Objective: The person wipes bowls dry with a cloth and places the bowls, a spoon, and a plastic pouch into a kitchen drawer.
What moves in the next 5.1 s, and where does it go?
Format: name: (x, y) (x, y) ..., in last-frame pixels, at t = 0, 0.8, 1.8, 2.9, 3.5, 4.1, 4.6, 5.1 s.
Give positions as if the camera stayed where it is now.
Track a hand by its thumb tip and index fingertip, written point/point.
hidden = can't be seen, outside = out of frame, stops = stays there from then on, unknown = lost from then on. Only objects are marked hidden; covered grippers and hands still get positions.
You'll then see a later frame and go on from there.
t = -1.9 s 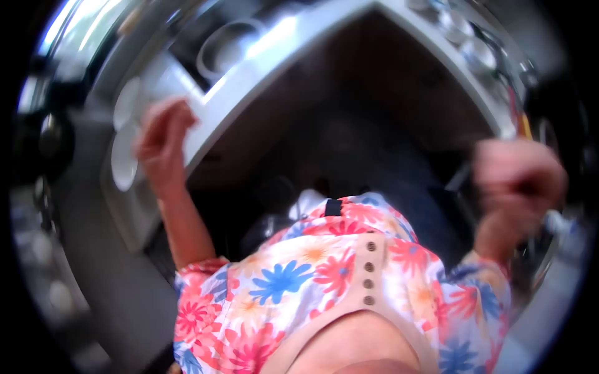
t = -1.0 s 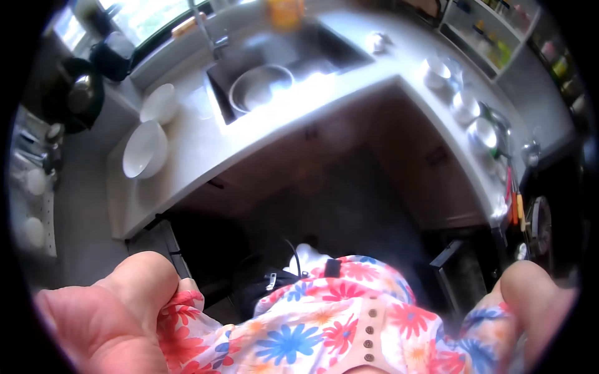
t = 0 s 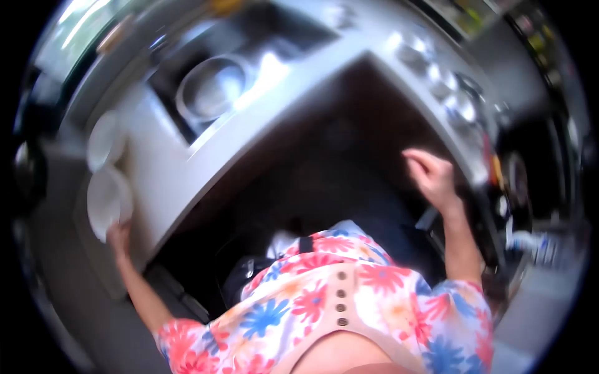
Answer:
large white bowl: (109, 202) (161, 123) outside outside outside outside outside outside
green and gray cloth: (475, 96) (469, 85) (417, 15) outside (342, 14) outside (308, 11) outside
left hand: (127, 221)/(124, 219) (136, 160)/(128, 162) (235, 21)/(241, 18) (310, 16)/(310, 15) (270, 6)/outside (241, 6)/(255, 8) (226, 25)/(238, 14) (234, 19)/(249, 10)
right hand: (414, 161)/(410, 153) (473, 99)/(471, 97) (422, 10)/(415, 3) outside outside outside (327, 4)/(316, 3) outside

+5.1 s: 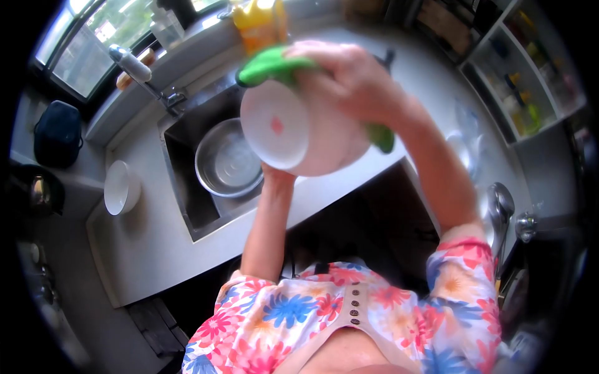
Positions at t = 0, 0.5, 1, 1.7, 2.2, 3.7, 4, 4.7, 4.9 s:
large white bowl: (304, 122) (338, 144) (407, 183) (432, 334) (432, 357) outside (446, 368) outside outside
green and gray cloth: (290, 67) (396, 115) (457, 227) (408, 342) (427, 349) outside outside outside outside
left hand: (262, 119)/(284, 102) (278, 132)/(303, 124) (373, 153)/(379, 163) (419, 334)/(425, 308) (423, 347)/(430, 336) (441, 372)/(443, 364) (447, 358)/(443, 355) (451, 354)/(449, 361) (449, 358)/(450, 362)
right hand: (304, 70)/(289, 64) (384, 86)/(362, 93) (433, 240)/(441, 206) (397, 345)/(397, 344) (418, 356)/(417, 355) outside outside outside outside

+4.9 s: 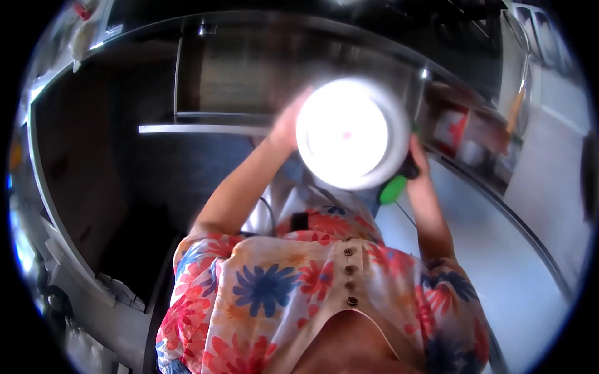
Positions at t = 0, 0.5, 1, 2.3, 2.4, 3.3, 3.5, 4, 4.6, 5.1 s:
large white bowl: (353, 133) (351, 91) (341, 83) (343, 75) (344, 74) (314, 78) (314, 78) (314, 78) (314, 78) hidden
green and gray cloth: (399, 180) (386, 140) (373, 123) (371, 114) (373, 116) (380, 114) (365, 121) (243, 148) (128, 172) (72, 183)
left hand: (307, 87)/(331, 92) (313, 59)/(323, 68) (317, 54)/(315, 66) (315, 54)/(314, 57) (317, 54)/(316, 57) (250, 68)/(261, 65) (216, 99)/(230, 92) (231, 174)/(228, 140) (92, 208)/(95, 198) (63, 238)/(63, 233)
right hand: (413, 136)/(396, 124) (392, 86)/(385, 94) (373, 89)/(370, 88) (371, 83)/(372, 81) (371, 82)/(373, 81) (389, 96)/(386, 94) (378, 101)/(372, 98) (259, 130)/(251, 127) (117, 156)/(118, 156) (61, 172)/(65, 172)

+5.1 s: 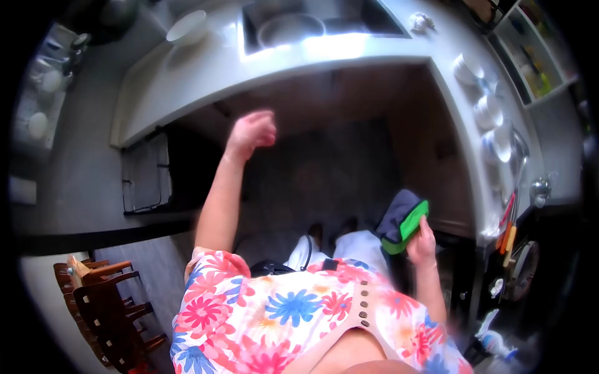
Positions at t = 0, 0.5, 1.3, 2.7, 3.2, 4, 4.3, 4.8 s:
large white bowl: (187, 28) (187, 28) (205, 19) (284, 2) (321, 8) (317, 2) outside (349, 27)
green and gray cloth: (402, 222) (367, 107) (356, 62) outside outside (336, 29) outside (362, 11)
left hand: (268, 117)/(272, 116) (185, 55)/(188, 59) (198, 33)/(204, 33) (281, 11)/(295, 9) (295, 22)/(302, 18) outside outside (323, 10)/(332, 0)
right hand: (424, 217)/(414, 208) (384, 96)/(371, 95) (375, 51)/(363, 49) outside outside (341, 19)/(341, 20) outside (376, 9)/(376, 9)

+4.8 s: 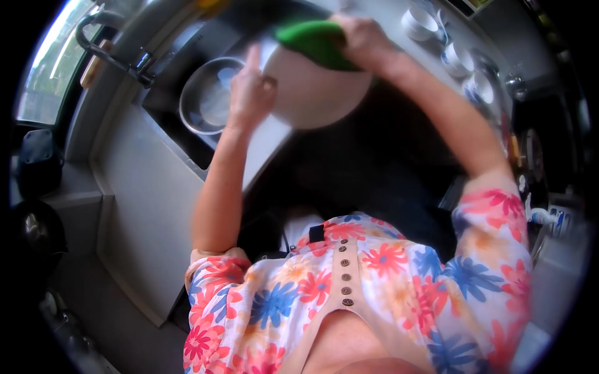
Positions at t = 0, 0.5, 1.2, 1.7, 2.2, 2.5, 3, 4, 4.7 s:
large white bowl: (316, 79) (417, 132) (457, 178) (474, 189) (487, 197) (509, 232) (496, 280) (513, 260) (499, 223)
green and gray cloth: (316, 44) (443, 161) (449, 175) (443, 204) (483, 250) (505, 232) (499, 227) (460, 283) (479, 201)
left hand: (266, 74)/(265, 50) (395, 132)/(393, 123) (441, 168)/(448, 157) (462, 173)/(467, 166) (470, 202)/(470, 200) (495, 241)/(495, 243) (489, 275)/(491, 268) (499, 261)/(499, 255) (487, 212)/(494, 207)
right hand: (337, 33)/(335, 31) (464, 160)/(463, 152) (449, 187)/(447, 184) (454, 188)/(451, 184) (503, 253)/(502, 249) (516, 256)/(528, 251) (524, 269)/(523, 256) (505, 275)/(506, 267) (497, 209)/(494, 208)

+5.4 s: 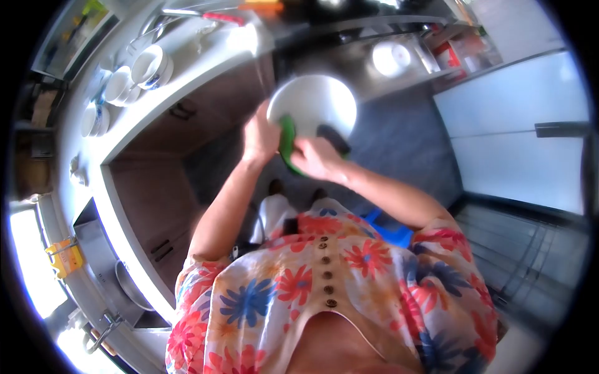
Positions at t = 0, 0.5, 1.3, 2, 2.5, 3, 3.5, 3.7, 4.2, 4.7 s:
large white bowl: (313, 114) (260, 133) (273, 111) (420, 66) (404, 53) (370, 66) (365, 71) (366, 68) (365, 67) (362, 64)
green and gray cloth: (304, 145) (366, 152) (192, 44) (192, 44) (192, 44) (192, 44) (192, 44) (192, 44) hidden hidden
left hand: (271, 125)/(274, 104) (243, 160)/(243, 144) (252, 125)/(260, 117) (408, 81)/(414, 80) (390, 36)/(388, 52) (355, 58)/(354, 66) (347, 72)/(341, 70) (348, 61)/(344, 65) (351, 61)/(342, 66) (352, 54)/(340, 62)
right hand: (293, 154)/(297, 154) (373, 134)/(367, 135) (317, 117)/(297, 103) (431, 34)/(403, 37) (410, 48)/(397, 48) (382, 55)/(376, 59) (378, 57)/(371, 63) stops

